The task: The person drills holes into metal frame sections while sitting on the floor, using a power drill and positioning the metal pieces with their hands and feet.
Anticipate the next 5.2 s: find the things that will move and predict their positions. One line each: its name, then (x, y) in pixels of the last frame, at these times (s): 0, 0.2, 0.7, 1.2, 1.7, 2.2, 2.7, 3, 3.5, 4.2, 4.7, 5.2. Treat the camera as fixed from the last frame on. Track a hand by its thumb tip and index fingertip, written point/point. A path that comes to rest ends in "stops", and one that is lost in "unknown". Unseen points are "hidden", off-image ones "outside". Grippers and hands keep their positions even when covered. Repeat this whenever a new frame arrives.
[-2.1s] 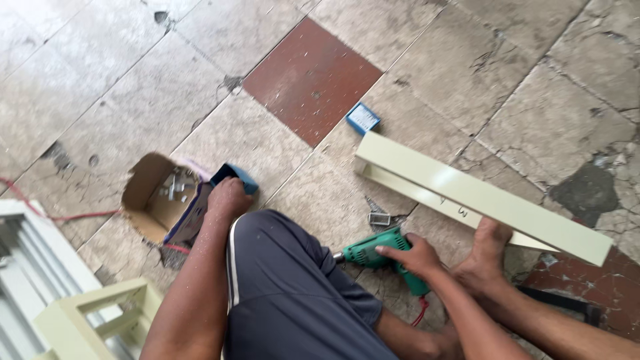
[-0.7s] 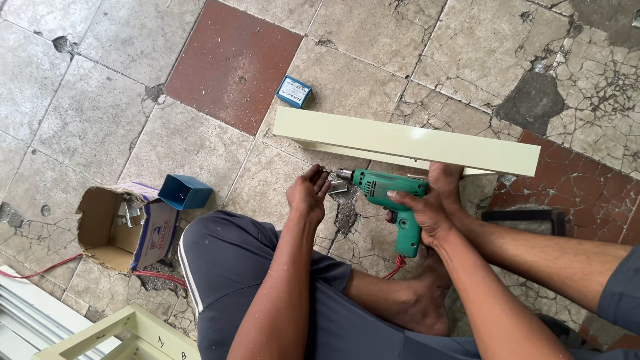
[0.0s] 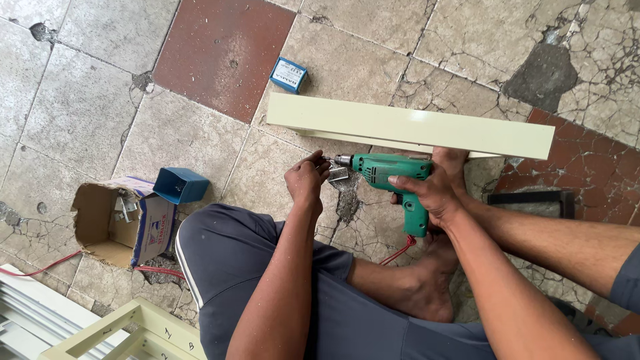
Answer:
green power drill: (396, 177) (405, 166) (419, 172) (400, 164) (399, 148) (400, 149) (393, 151) (394, 153) (396, 151) (394, 139) (381, 150) (386, 160)
cream rectangular metal frame: (408, 128) (408, 128) (421, 139) (411, 150) (396, 147) (392, 146) (391, 149) (390, 149) (390, 144) (389, 149) (402, 145) (404, 124)
left hand: (310, 166)/(320, 152) (307, 157)/(305, 150) (310, 130)/(305, 115) (314, 142)/(310, 119) (314, 142)/(313, 118) (311, 144)/(311, 120) (311, 145)/(311, 124) (311, 145)/(311, 125) (315, 140)/(313, 123) (315, 142)/(312, 130) (304, 137)/(307, 126) (162, 177)/(158, 161)
right hand: (392, 180)/(394, 165) (405, 169)/(410, 146) (434, 121)/(408, 133) (414, 177)/(440, 143) (406, 151)/(411, 137) (406, 155)/(405, 141) (404, 156)/(408, 141) (401, 164)/(404, 142) (398, 160)/(399, 145) (387, 149)/(397, 132) (388, 159)/(427, 147) (393, 118)/(377, 136)

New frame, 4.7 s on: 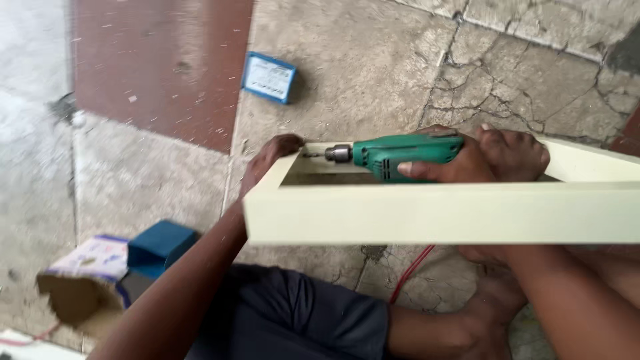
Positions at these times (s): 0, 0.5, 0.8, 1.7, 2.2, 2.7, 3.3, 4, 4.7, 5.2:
green power drill: (402, 157) (412, 156) (403, 150) (408, 159) (404, 153) (411, 149) (401, 152) (402, 151) (408, 158) (436, 174)
cream rectangular metal frame: (445, 200) (450, 170) (450, 170) (450, 170) (450, 170) (450, 170) (450, 170) (450, 170) (450, 170) (451, 181)
left hand: (298, 158)/(299, 142) (126, 260)/(114, 243) (145, 253)/(130, 247) (179, 228)/(162, 221) (167, 225)/(157, 227) (124, 271)/(124, 245) (288, 178)/(300, 157) (295, 166)/(303, 144) (284, 165)/(290, 145) (268, 153)/(280, 152)
right hand: (414, 177)/(463, 144) (420, 125)/(394, 139) (400, 143)/(381, 151) (398, 168)/(388, 161) (412, 182)/(409, 164) (430, 182)/(419, 162) (425, 191)/(411, 174) (419, 190)/(409, 174) (413, 176)/(405, 157) (417, 162)/(407, 145)

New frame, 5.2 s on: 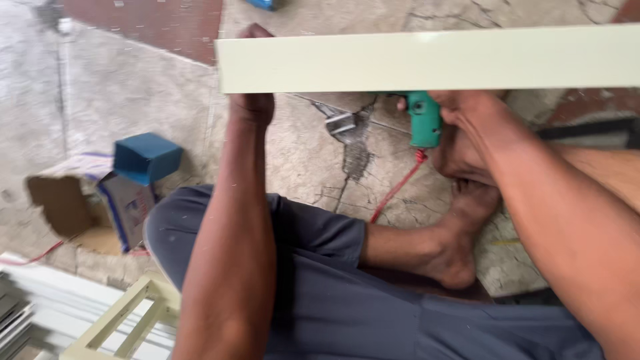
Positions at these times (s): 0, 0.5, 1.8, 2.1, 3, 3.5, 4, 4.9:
green power drill: (422, 112) (424, 113) (361, 148) stops
cream rectangular metal frame: (430, 61) (419, 56) outside outside (464, 33) (445, 33) stops
left hand: (260, 41)/(273, 48) (268, 37)/(281, 51) outside outside (293, 98)/(278, 76) (291, 49)/(293, 25) (293, 46)/(291, 5) (120, 145)/(114, 132)
right hand: (402, 70)/(394, 63) (397, 74)/(391, 65) (401, 72)/(398, 84) (457, 32)/(464, 33) (398, 62)/outside (394, 68)/(392, 2) (357, 43)/outside (344, 157)/(367, 126)

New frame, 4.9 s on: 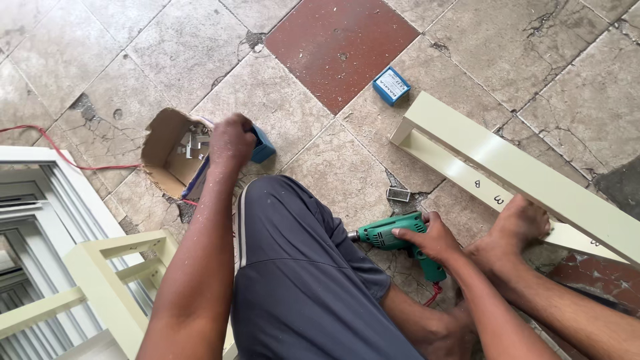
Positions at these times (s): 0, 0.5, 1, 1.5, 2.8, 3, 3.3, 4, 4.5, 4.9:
green power drill: (398, 234) (437, 218) (450, 213) (454, 211) (457, 206) (457, 206) (457, 208) (462, 212) (454, 206) (449, 210)
left hand: (248, 133)/(249, 123) (258, 153)/(249, 143) (247, 143)/(247, 137) (256, 155)/(249, 144) (242, 143)/(245, 131) (247, 153)/(248, 137) (252, 162)/(248, 150) (247, 142)/(255, 130) (358, 170)/(380, 164) (359, 174)/(379, 169)
right hand: (397, 233)/(420, 220) (451, 216)/(440, 223) (480, 218)/(444, 213) (480, 214)/(451, 210) (484, 211)/(458, 203) (483, 211)/(457, 203) (482, 213)/(457, 205) (488, 214)/(464, 207) (472, 211)/(463, 200) (465, 212)/(459, 203)

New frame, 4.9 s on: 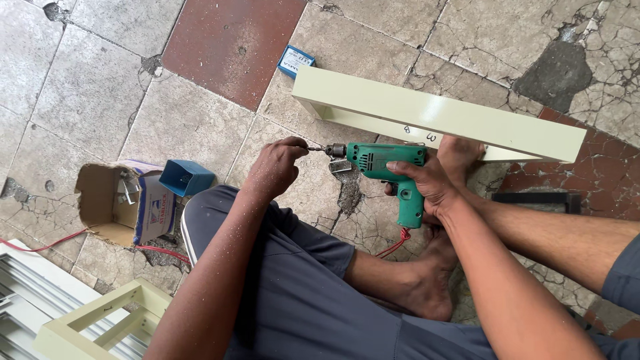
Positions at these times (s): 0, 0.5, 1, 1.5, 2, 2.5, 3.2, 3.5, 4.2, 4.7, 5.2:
green power drill: (390, 164) (393, 159) (436, 165) (421, 132) (416, 131) (412, 140) (416, 141) (415, 136) (407, 137) (411, 166) (375, 136)
cream rectangular metal frame: (435, 119) (435, 119) (444, 132) (425, 150) (411, 153) (410, 160) (405, 168) (411, 177) (409, 178) (420, 141) (417, 123)
left hand: (288, 165)/(306, 153) (287, 156)/(298, 146) (324, 122)/(325, 107) (331, 126)/(330, 107) (327, 127)/(331, 108) (325, 130)/(329, 112) (328, 125)/(332, 110) (329, 129)/(332, 116) (329, 124)/(332, 110) (322, 110)/(319, 90) (135, 186)/(130, 168)
right hand: (391, 165)/(388, 157) (393, 163)/(393, 151) (436, 133)/(433, 125) (425, 136)/(436, 127) (420, 138)/(422, 123) (417, 149)/(421, 135) (412, 154)/(425, 133) (407, 148)/(422, 129) (400, 142)/(410, 140) (416, 125)/(420, 125) (379, 125)/(379, 119)

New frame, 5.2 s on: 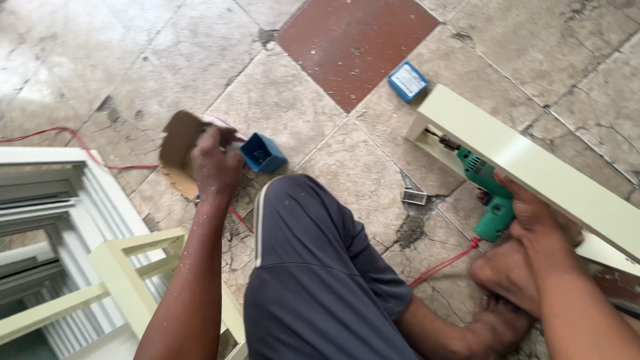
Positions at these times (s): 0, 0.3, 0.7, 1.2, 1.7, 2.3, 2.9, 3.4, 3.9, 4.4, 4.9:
green power drill: (486, 183) (485, 188) (488, 195) (494, 195) (491, 192) (492, 191) (519, 204) (512, 197) stops
left hand: (238, 150)/(240, 132) (268, 180)/(264, 164) (273, 172)/(260, 160) (269, 168)/(260, 158) (265, 169)/(257, 159) (253, 157)/(256, 147) (335, 139)/(340, 126) (400, 150)/(414, 143) (408, 148)/(418, 142) stops
right hand: (499, 174)/(497, 165) (499, 181)/(495, 173) (496, 179)/(491, 172) (503, 176)/(496, 168) (500, 175)/(492, 167) (501, 174)/(497, 163) (534, 193)/(516, 180) (520, 197)/(511, 188) (520, 200)/(512, 188) stops

